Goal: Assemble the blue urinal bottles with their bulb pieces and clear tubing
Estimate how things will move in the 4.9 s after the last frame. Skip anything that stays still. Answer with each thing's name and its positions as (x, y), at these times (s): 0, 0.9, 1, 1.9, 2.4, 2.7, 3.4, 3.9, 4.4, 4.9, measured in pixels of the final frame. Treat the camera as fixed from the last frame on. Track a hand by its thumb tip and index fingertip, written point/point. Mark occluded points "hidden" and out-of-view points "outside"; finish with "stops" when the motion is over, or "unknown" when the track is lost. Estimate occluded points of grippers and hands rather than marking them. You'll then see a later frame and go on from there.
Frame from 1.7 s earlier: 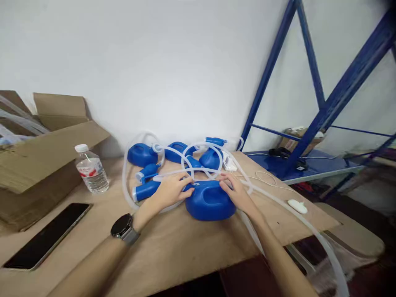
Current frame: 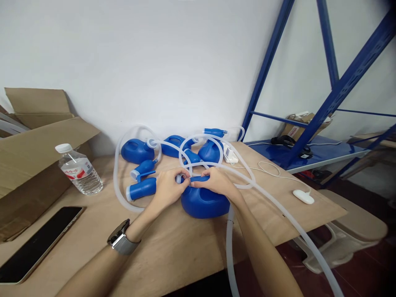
blue urinal bottle: (205, 200) (203, 196) (203, 194) (199, 194) stops
blue bulb piece: (142, 190) (142, 190) (142, 190) (144, 188) (125, 170) (117, 164) (118, 154) (106, 144) (105, 149) (95, 149)
clear corrugated tube: (291, 221) (288, 220) (294, 224) (387, 168) (248, 122) (242, 125) (249, 129) (251, 144) (249, 168) (249, 171)
left hand: (188, 177)/(190, 178) (189, 182)/(189, 177) (189, 181)/(190, 171) (146, 197)/(149, 180) (123, 186)/(128, 164) (120, 175)/(125, 144) (124, 163)/(123, 143) (72, 120)/(79, 113) (93, 129)/(95, 135) (85, 139)/(82, 145)
right hand: (191, 183)/(207, 184) (225, 166)/(225, 162) (225, 187)/(234, 169) (230, 167)/(220, 150) (154, 159)/(153, 155) (174, 153)/(172, 153) (174, 151)/(172, 152) (171, 143)/(176, 155) (170, 145)/(183, 159) (171, 145)/(183, 165)

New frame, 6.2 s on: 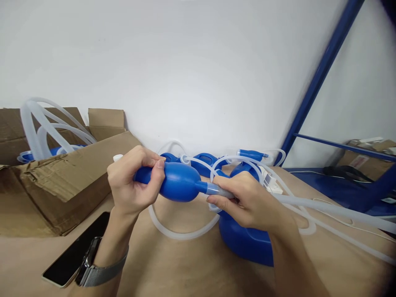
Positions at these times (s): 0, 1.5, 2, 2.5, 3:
blue bulb piece: (174, 181) (163, 163) (162, 164) (169, 168) (168, 168)
clear corrugated tube: (328, 209) (341, 202) (348, 207) (346, 213) (343, 215)
left hand: (164, 161)/(155, 175) (145, 145)/(147, 154) (144, 146)/(147, 155) (154, 150)/(155, 158) (154, 149)/(153, 158)
right hand: (205, 197)/(217, 203) (202, 168)/(192, 174) (208, 162)/(205, 185) (199, 170)/(210, 190) (196, 168)/(208, 188)

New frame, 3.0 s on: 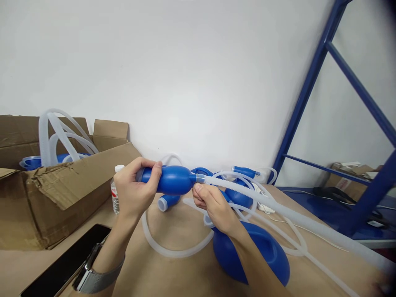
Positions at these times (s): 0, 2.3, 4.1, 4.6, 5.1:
blue urinal bottle: (240, 254) (240, 254) (319, 182) (290, 206) (285, 201)
blue bulb piece: (171, 180) (225, 224) (336, 151) (286, 180) (283, 178)
clear corrugated tube: (309, 224) outside outside (342, 206) (335, 201)
left hand: (159, 163)/(158, 170) (232, 222)/(226, 205) (261, 230)/(256, 188) (253, 239)/(250, 203) (237, 240)/(238, 199)
right hand: (196, 181)/(205, 200) outside (343, 173)/(350, 173) (297, 189)/(300, 195) (313, 207)/(307, 203)

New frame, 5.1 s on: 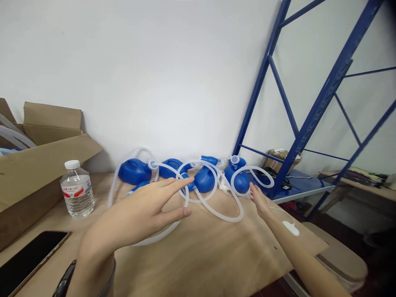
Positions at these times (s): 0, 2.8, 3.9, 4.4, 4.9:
blue bulb piece: (139, 188) (128, 216) (146, 219) (143, 221) (157, 209)
clear corrugated tube: (152, 240) (147, 267) (141, 290) stops
translucent plastic cap: hidden (101, 219) hidden hidden (124, 214)
left hand: (190, 207)/(195, 179) (113, 204)/(116, 209) (136, 209)/(143, 206) (133, 213)/(142, 213) (137, 207)/(135, 205)
right hand: (251, 180)/(249, 178) (184, 185)/(188, 180) (148, 226)/(141, 208) (148, 223)/(136, 211) (152, 217)/(154, 197)

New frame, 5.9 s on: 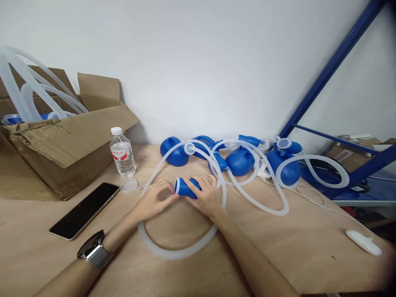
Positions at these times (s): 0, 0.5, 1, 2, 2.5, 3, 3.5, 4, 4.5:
blue bulb piece: (188, 187) (188, 191) (191, 187) (170, 185) (173, 188) stops
clear corrugated tube: (174, 254) (174, 254) (174, 254) (175, 251) (180, 247) stops
white plastic ring: (177, 186) (167, 189) (152, 188) (128, 186) stops
left hand: (177, 194)/(174, 195) (171, 194)/(165, 200) (135, 180)/(132, 184) (169, 192)/(169, 177) (167, 195)/(172, 184) (169, 193)/(170, 181) (169, 181)/(165, 184) (174, 184)/(168, 183) (167, 177)/(164, 188)
right hand: (185, 192)/(182, 178) (184, 196)/(180, 184) (189, 191)/(187, 178) (195, 183)/(190, 174) (193, 186)/(186, 185) (197, 184)/(189, 185) (197, 183)/(187, 182) (198, 181)/(190, 182) (196, 184)/(186, 183)

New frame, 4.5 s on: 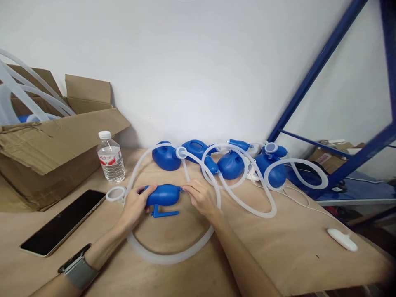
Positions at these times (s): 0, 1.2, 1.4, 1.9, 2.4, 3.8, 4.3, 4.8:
blue bulb piece: (163, 196) (164, 195) (163, 193) (166, 195) (167, 198) (168, 196) (162, 192) (139, 175)
clear corrugated tube: (166, 259) (166, 264) (166, 262) (166, 260) (164, 264) hidden (166, 245) (179, 254)
left hand: (157, 183)/(153, 195) (163, 192)/(157, 187) (162, 190)/(156, 188) (165, 194)/(156, 192) (166, 200)/(159, 192) (165, 197)/(161, 192) (162, 201)/(160, 191) (138, 180)/(134, 168)
right hand: (187, 189)/(177, 189) (185, 188)/(186, 192) (185, 187)/(186, 191) (184, 186)/(184, 189) (188, 180)/(186, 195) unknown

